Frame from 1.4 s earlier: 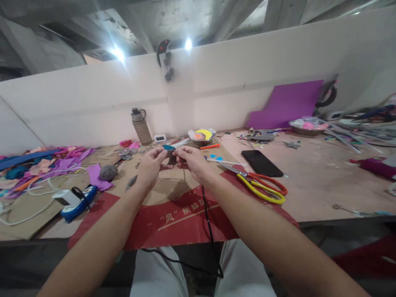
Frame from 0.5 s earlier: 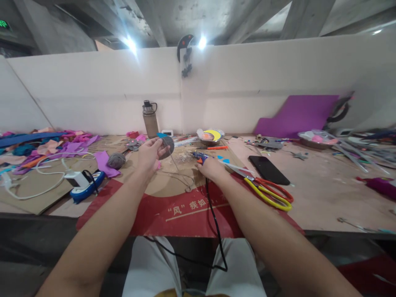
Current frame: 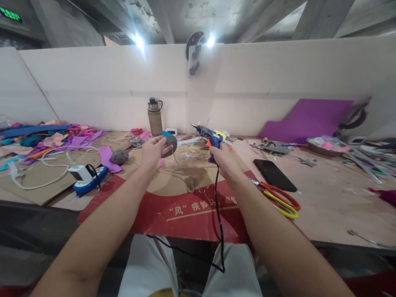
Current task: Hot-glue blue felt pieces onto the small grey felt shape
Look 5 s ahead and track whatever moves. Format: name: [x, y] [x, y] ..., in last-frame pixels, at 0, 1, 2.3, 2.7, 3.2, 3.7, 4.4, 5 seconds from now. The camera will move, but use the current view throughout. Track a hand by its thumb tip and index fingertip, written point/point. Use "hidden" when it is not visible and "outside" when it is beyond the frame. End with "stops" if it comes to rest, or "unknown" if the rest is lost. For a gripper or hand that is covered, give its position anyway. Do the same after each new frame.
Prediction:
blue hot glue gun: [203, 153] [200, 140] [195, 141] [195, 141] [197, 140] stops

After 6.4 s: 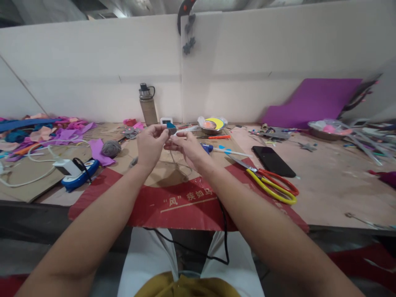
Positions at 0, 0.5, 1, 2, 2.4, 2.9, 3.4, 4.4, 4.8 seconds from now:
grey yarn-wrapped crescent with blue tip: [171, 133] [177, 137] [178, 139] [180, 141] [179, 142] [178, 142] [178, 144] [179, 143] [182, 143]
left hand: [169, 130]/[168, 128] [174, 131]/[172, 132] [174, 133]/[172, 133] [178, 135]/[177, 134] [176, 134]/[174, 134] [175, 134]/[173, 135] [180, 135]/[175, 137] [176, 135]/[177, 135] [181, 137]/[182, 134]
right hand: [171, 135]/[178, 134] [185, 129]/[185, 131] [185, 130]/[183, 132] [185, 133]/[185, 135] [184, 133]/[183, 135] [182, 135]/[183, 137] [183, 135]/[185, 138] [184, 134]/[186, 139] [185, 133]/[190, 139]

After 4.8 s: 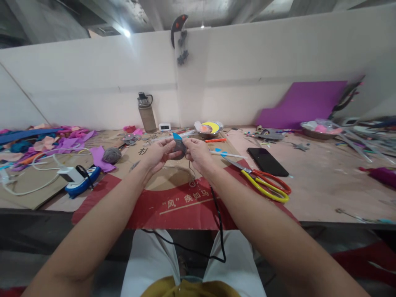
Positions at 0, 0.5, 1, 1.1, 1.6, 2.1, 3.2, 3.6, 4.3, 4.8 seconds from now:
left hand: [178, 143]/[178, 140] [178, 145]/[178, 144] [177, 143]/[177, 145] [179, 145]/[177, 143] [178, 147]/[174, 145] [158, 139]/[156, 150] [169, 143]/[172, 147] [168, 145]/[172, 148] [189, 138]/[187, 141] [182, 139]/[181, 141]
right hand: [182, 139]/[186, 144] [179, 140]/[182, 145] [177, 142]/[180, 146] [178, 141]/[181, 147] [188, 137]/[194, 142] [194, 133]/[204, 142] [190, 136]/[199, 142] [191, 137]/[198, 143] [187, 136]/[190, 141] [183, 139]/[186, 143]

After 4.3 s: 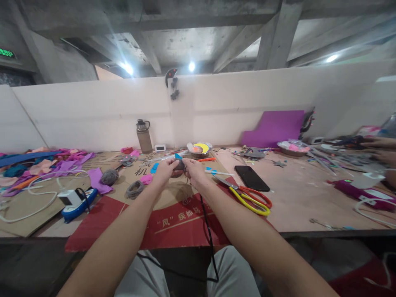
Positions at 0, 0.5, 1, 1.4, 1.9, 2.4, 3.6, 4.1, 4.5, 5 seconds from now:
left hand: [183, 160]/[182, 163] [177, 161]/[177, 163] stops

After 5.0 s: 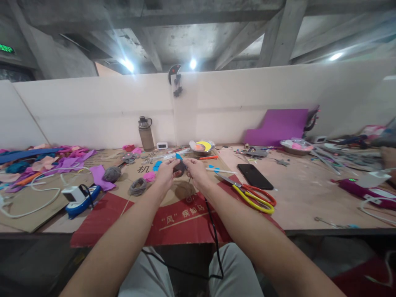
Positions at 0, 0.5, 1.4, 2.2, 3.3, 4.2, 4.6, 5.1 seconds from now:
grey yarn-wrapped crescent with blue tip: [179, 166] [179, 165] [181, 162] [180, 159] [178, 154] [179, 156] [182, 156] [184, 159]
left hand: [181, 159]/[178, 161] [180, 158]/[175, 160] [184, 159]/[178, 155] [183, 155]/[177, 151] [179, 154]/[173, 150] [182, 156]/[177, 150] [185, 159]/[181, 153] [185, 158]/[181, 152]

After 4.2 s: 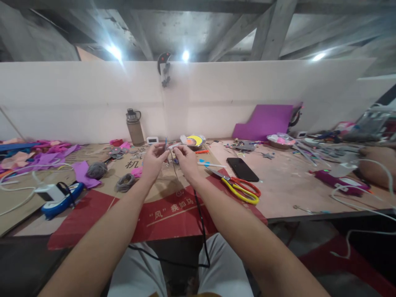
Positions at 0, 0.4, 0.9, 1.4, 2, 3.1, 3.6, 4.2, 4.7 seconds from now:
grey yarn-wrapped crescent with blue tip: [167, 151] [171, 151] [173, 154] [173, 155] [170, 150] [170, 154] [170, 154] [159, 155] [160, 160]
scissors with red and yellow handles: [236, 186] [236, 186] [236, 186] [236, 186] [236, 186] [236, 186] [236, 186] [236, 186] [226, 180]
left hand: [170, 151]/[166, 145] [174, 154]/[170, 147] [174, 153]/[170, 147] [172, 151]/[170, 147] [169, 150]/[168, 147] [169, 153]/[171, 153] [173, 152]/[172, 152] [168, 150]/[165, 151] [166, 149]/[163, 150]
right hand: [174, 147]/[172, 149] [172, 150]/[172, 149] [176, 147]/[174, 149] [175, 148]/[174, 148] [175, 148]/[175, 151] [174, 151]/[173, 153] [175, 150]/[173, 152] [208, 151]/[206, 154] unknown

